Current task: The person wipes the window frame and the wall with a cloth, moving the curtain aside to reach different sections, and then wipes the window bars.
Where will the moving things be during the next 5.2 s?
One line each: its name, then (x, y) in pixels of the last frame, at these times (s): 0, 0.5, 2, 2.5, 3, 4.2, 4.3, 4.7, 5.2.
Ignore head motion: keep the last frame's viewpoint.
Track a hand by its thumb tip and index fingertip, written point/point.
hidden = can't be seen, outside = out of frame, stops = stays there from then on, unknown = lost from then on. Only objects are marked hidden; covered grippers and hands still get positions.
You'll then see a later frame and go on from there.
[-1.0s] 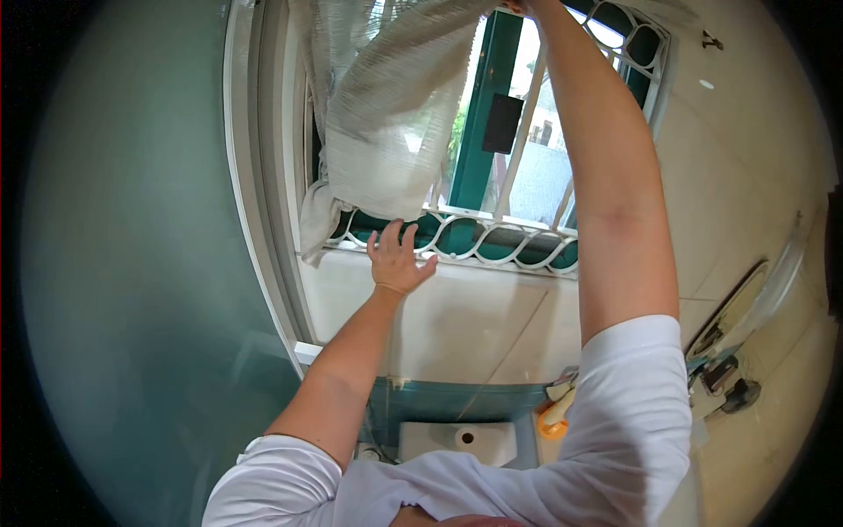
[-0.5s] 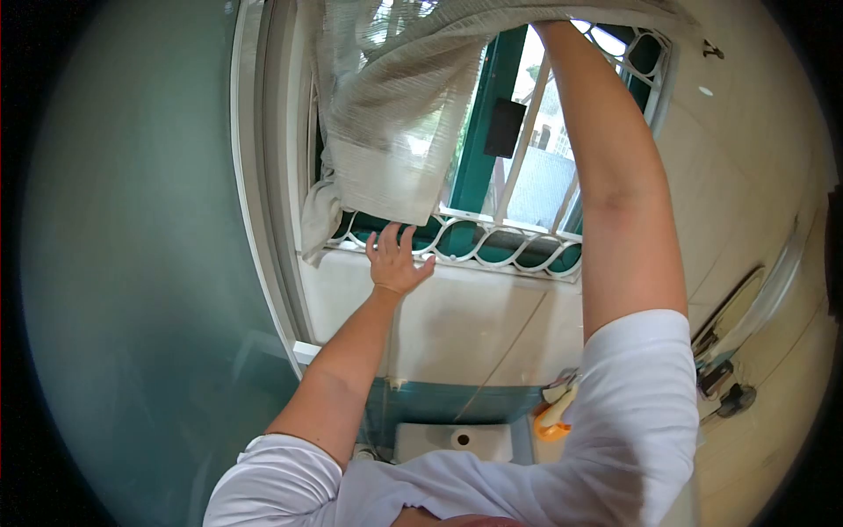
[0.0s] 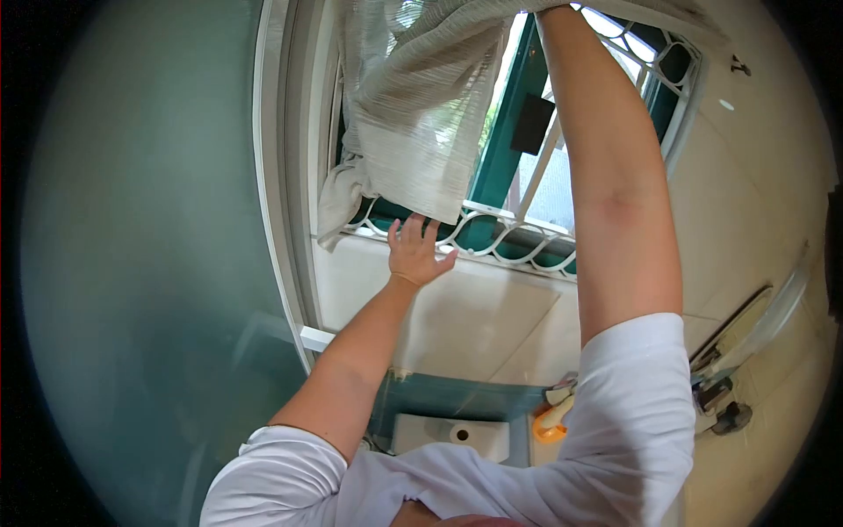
orange cloth: hidden hidden (592, 501) (582, 507) (553, 480) (333, 226) (366, 176) hidden hidden
sheer white curtain: (424, 92) (420, 97) (381, 157) (526, 211) (539, 170) (588, 142) (597, 129) (559, 144) (544, 124)
left hand: (453, 252)/(435, 219) (447, 251)/(429, 219) outside (416, 377)/(403, 362) (375, 185)/(372, 184) (512, 308)/(487, 241) (524, 329)/(527, 270) (402, 224)/(374, 193) (385, 238)/(372, 205)
right hand: outside outside (608, 495)/(600, 485) (600, 504)/(592, 491) (572, 476)/(561, 466) (338, 203)/(344, 190) (363, 154)/(368, 145) outside outside

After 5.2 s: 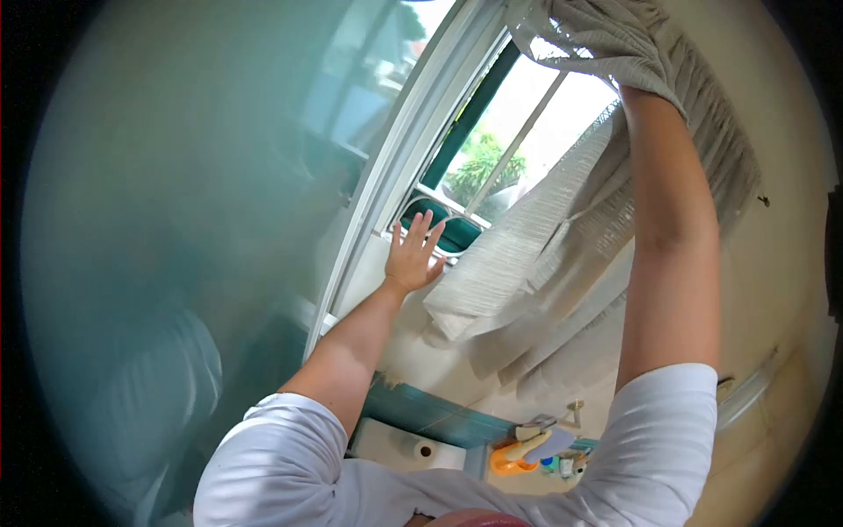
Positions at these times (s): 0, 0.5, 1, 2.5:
sheer white curtain: (593, 198) (568, 191) (533, 201) (559, 228)
right hand: (589, 34)/(591, 28) (558, 18)/(559, 12) (552, 10)/(552, 5) (592, 35)/(593, 31)

